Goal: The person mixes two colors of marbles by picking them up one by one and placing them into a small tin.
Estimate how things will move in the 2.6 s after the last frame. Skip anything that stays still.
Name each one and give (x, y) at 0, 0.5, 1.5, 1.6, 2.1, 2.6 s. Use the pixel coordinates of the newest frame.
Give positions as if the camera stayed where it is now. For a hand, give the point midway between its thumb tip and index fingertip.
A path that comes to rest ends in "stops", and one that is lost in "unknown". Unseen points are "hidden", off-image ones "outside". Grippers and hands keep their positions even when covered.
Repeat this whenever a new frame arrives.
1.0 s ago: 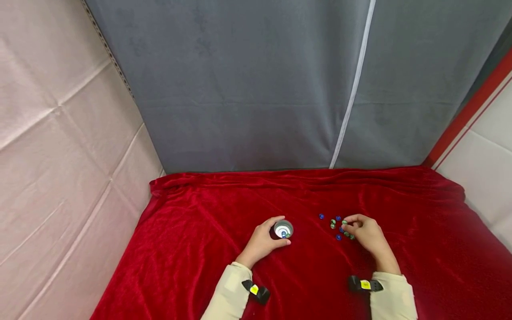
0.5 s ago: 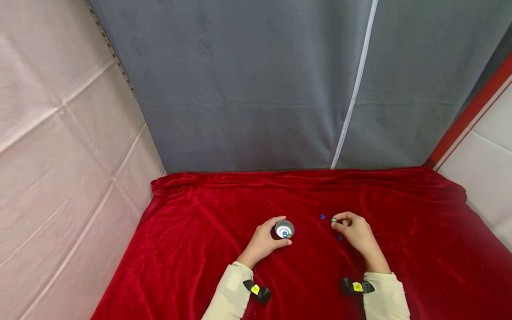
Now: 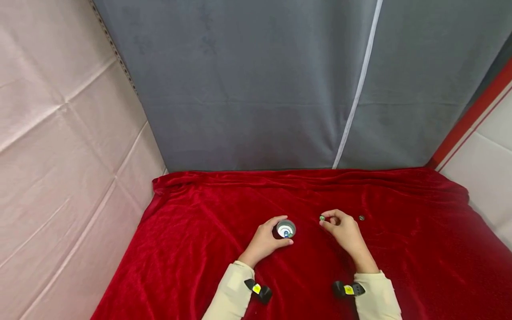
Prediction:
green glass marble: (322, 218) (308, 220) hidden hidden hidden hidden
right hand: (323, 221) (310, 223) (295, 229) (297, 228) (316, 221) (341, 214)

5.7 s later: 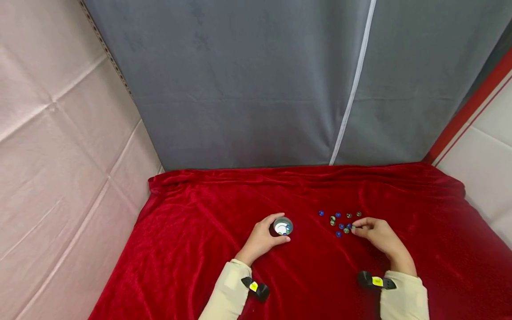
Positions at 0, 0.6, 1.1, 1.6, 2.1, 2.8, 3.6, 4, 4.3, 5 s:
green glass marble: (353, 228) (345, 219) (331, 214) (312, 215) (300, 219) (282, 228) hidden hidden hidden hidden
right hand: (355, 232) (345, 222) (333, 216) (313, 219) (301, 222) (289, 229) (319, 216) (330, 213) (340, 214) (351, 221)

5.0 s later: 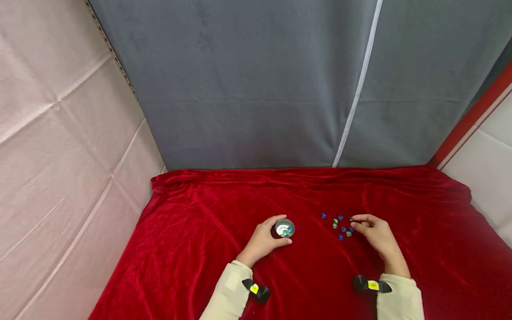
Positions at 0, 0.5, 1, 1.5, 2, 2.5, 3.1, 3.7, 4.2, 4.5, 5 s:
blue glass marble: (351, 229) (351, 229) (351, 229) (352, 228) (352, 223) (342, 219) (327, 218) (306, 221) (292, 227) (291, 227) (284, 232)
right hand: (354, 223) (354, 230) (354, 231) (355, 232) (354, 226) (344, 223) (329, 220) (307, 224) (293, 230) stops

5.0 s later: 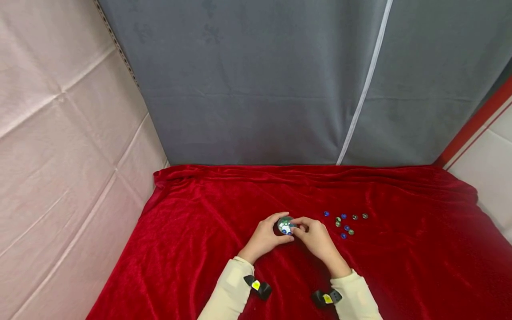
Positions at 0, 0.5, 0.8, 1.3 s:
right hand: (292, 229) (315, 219) (331, 214) (346, 217)

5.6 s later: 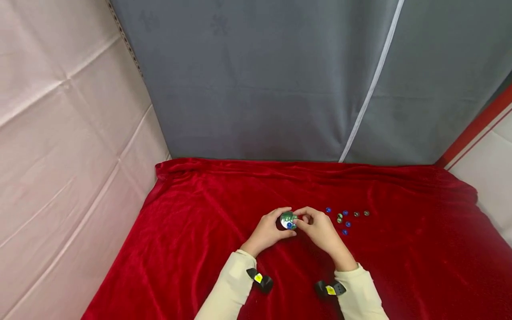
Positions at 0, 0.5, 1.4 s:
right hand: (295, 221) (288, 222) (326, 211)

